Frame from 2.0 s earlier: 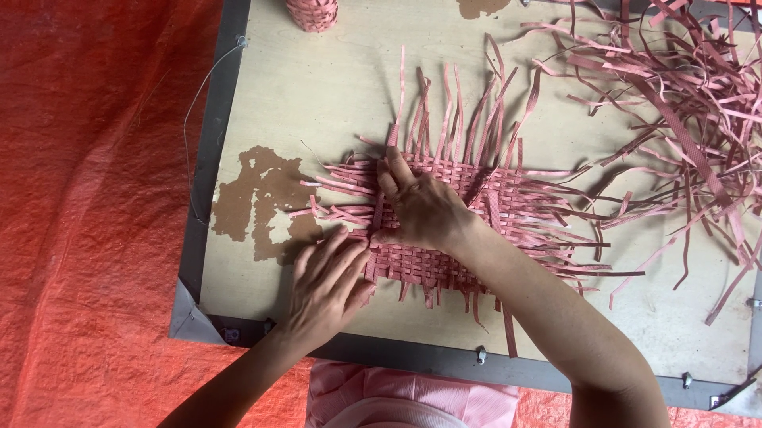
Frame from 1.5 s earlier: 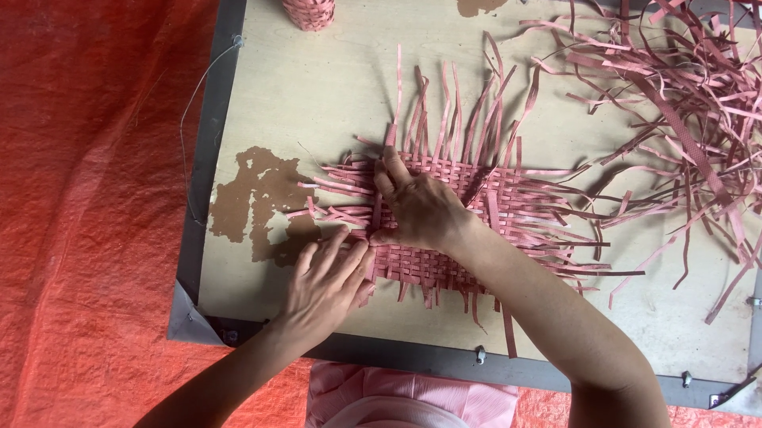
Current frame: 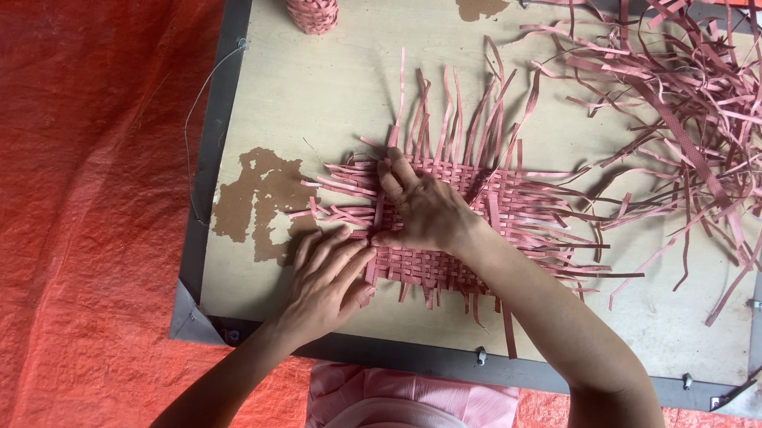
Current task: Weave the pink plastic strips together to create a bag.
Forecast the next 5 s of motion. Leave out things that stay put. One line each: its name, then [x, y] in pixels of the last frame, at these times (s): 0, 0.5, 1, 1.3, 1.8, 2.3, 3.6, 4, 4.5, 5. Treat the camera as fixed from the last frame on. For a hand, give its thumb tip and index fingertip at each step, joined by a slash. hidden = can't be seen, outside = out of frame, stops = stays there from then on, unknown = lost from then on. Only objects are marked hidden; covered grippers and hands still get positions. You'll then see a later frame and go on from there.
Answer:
pink woven mat: [438, 228] [445, 224] [447, 229] [445, 228] [436, 230] [430, 228] [421, 223] [423, 227] stops
left hand: [376, 286]/[376, 248] [375, 288]/[375, 250] [367, 270]/[371, 250] [389, 215]/[383, 206] [384, 205]/[378, 192] [371, 205]/[366, 186] [368, 199]/[371, 191] [369, 203]/[371, 192] [370, 201]/[373, 168] [367, 207]/[371, 172]
right hand: [377, 249]/[383, 175] [389, 230]/[382, 166] [392, 223]/[385, 166] [397, 221]/[385, 159] [398, 229]/[410, 161] [403, 178]/[396, 161] [394, 160]/[379, 154] [387, 157]/[384, 148] [382, 161]/[382, 153] [398, 153]/[395, 147]

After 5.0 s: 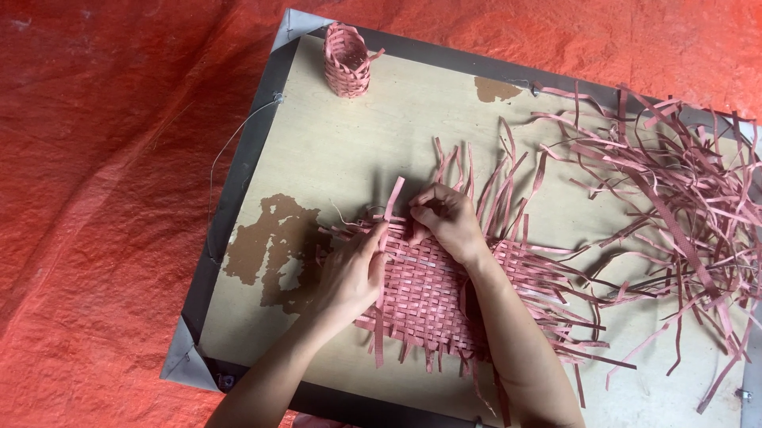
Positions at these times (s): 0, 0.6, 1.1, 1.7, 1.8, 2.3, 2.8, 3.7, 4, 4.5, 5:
pink woven mat: [433, 288] [438, 285] [444, 284] stops
wide pink plastic strip: [382, 264] [383, 271] [400, 249] [430, 196] [433, 194] [407, 209] [383, 209] [376, 156] [360, 201] [406, 269] [402, 268]
left hand: [381, 259]/[388, 226] [383, 245]/[394, 223] [391, 228]/[398, 211] [374, 218]/[375, 220] [377, 215]/[379, 214] [398, 218]/[400, 208] [390, 215]/[398, 215] [403, 202]/[402, 201] [400, 218]/[400, 215] [398, 234]/[403, 228] [399, 241]/[402, 206]
right hand: [416, 211]/[413, 205] [418, 214]/[402, 200] [400, 237]/[399, 212] [404, 219]/[404, 212] [406, 219]/[405, 214] [403, 225]/[406, 215] [406, 228]/[408, 227] [406, 218]/[408, 218] [418, 220]/[416, 216] [425, 214]/[411, 207] [403, 235]/[404, 215]

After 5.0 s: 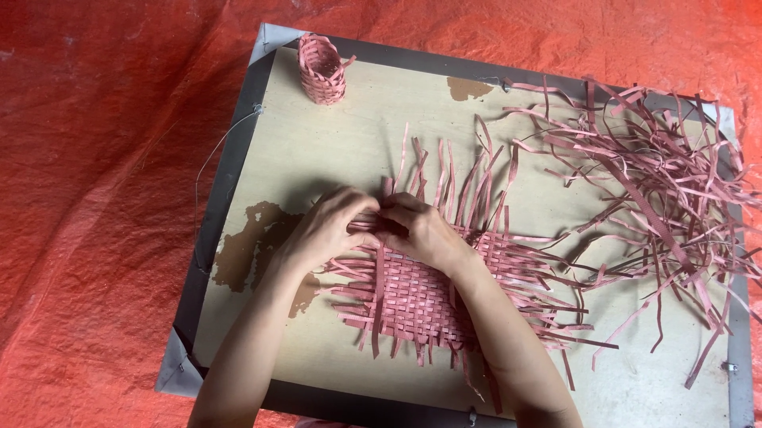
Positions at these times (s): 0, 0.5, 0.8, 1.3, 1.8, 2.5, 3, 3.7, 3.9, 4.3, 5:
wide pink plastic strip: [380, 267] [379, 268] [381, 268] [383, 270] [380, 272] [379, 263] [381, 179] [397, 180] [394, 172] [395, 170] [398, 161]
left hand: [377, 242]/[376, 207] [368, 216]/[368, 218] [367, 221]/[369, 218] [368, 219]/[369, 215] [367, 222]/[368, 212] [371, 246]/[377, 231] [382, 222]/[368, 233] [388, 213]/[375, 223] [390, 210]/[380, 219] [388, 211]/[378, 221] [389, 208]/[372, 221]
right hand: [378, 235]/[378, 215] [376, 254]/[372, 203] [375, 259]/[374, 198] [381, 263]/[374, 194] [378, 265]/[376, 215] [401, 238]/[386, 215] [405, 239]/[397, 222] [405, 229]/[401, 214] [401, 230]/[396, 215] [401, 225]/[393, 221] [400, 229]/[391, 227]

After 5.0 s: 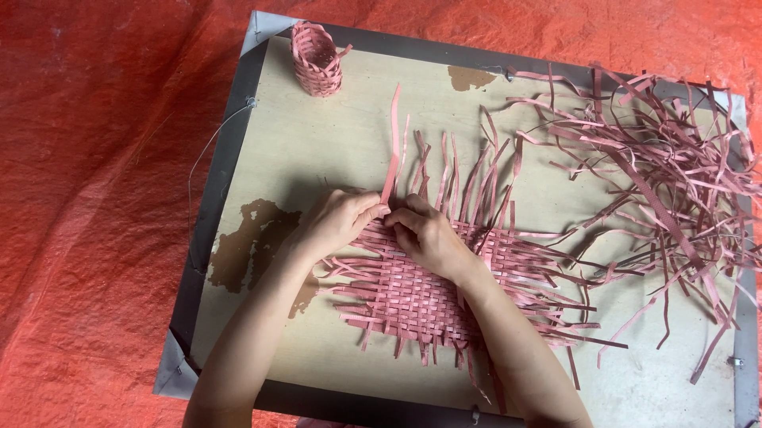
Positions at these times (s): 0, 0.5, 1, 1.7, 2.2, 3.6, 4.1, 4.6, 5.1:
wide pink plastic strip: [394, 157] [398, 155] [395, 154] [398, 152] [394, 151] [424, 211] [416, 169] [411, 166] [417, 200]
left hand: [386, 207]/[369, 220] [387, 207]/[368, 216] [385, 205]/[369, 215] [386, 205]/[374, 215] [387, 203]/[372, 214] [393, 227]/[387, 220] [391, 210]/[379, 219] [387, 209]/[380, 220] [392, 223]/[385, 222]
right hand: [397, 228]/[388, 226] [401, 231]/[379, 228] [386, 226]/[374, 227] [388, 226]/[367, 228] [391, 232]/[384, 225] [397, 228]/[400, 213] [389, 236]/[376, 231] [375, 236]/[375, 232] [395, 228]/[390, 219]

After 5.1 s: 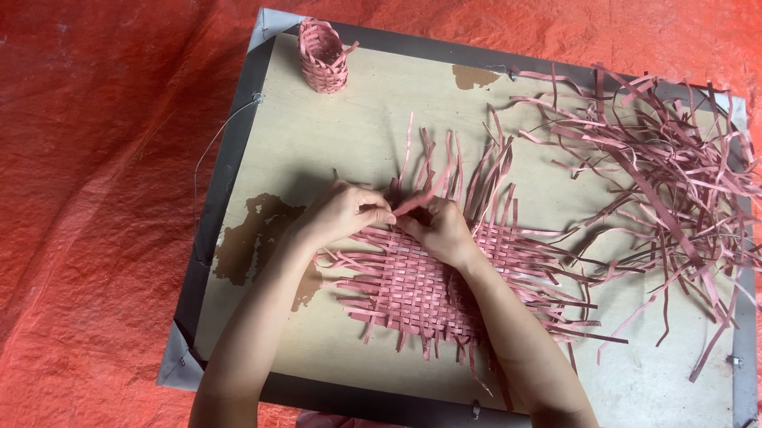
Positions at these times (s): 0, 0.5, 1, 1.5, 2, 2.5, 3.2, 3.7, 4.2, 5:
pink woven mat: [435, 277] [433, 276] [433, 277] [435, 272] [435, 269] [441, 271] [439, 279] [420, 294] [418, 278] [404, 277]
wide pink plastic strip: [420, 197] [426, 229] [413, 233] [391, 265] [391, 267] [385, 271] [377, 267] [358, 264] [365, 242] [365, 213]
left hand: [395, 219]/[388, 219] [397, 227]/[393, 212] [392, 228]/[382, 221] [389, 224]/[383, 225] [386, 221]/[375, 223] [383, 226]/[371, 225] [389, 228]/[379, 223] [383, 214]/[385, 214] [397, 201]/[400, 201] [389, 206]/[405, 200]
right hand: [398, 225]/[393, 215] [398, 217]/[400, 196] [393, 234]/[383, 225] [406, 251]/[403, 250] [394, 259]/[389, 252] [493, 273]/[493, 254] [487, 288]/[486, 271] [482, 327]/[467, 321] [494, 355]/[505, 304] [456, 353]/[465, 302]

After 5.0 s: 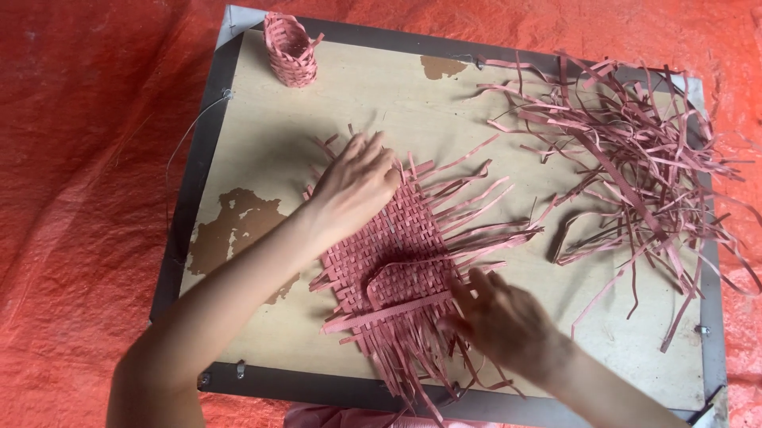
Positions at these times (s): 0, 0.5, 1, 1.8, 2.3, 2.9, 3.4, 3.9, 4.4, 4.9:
wide pink plastic strip: [345, 193] [367, 185] [389, 177] [390, 176] [405, 156] [415, 159] [415, 159] [411, 157] stops
left hand: [369, 184]/[384, 177] [399, 246]/[377, 194] [403, 244]/[405, 190] [409, 239]/[402, 194] [380, 188]/[407, 185] [409, 172]/[406, 156] [404, 163]/[399, 157] [409, 166]/[404, 144] [401, 166]/[404, 138] [403, 160]/[404, 158]
right hand: [439, 321]/[446, 273] [401, 215]/[405, 177] [433, 226]/[442, 186] [412, 182]/[413, 171] [420, 171]/[421, 168] stops

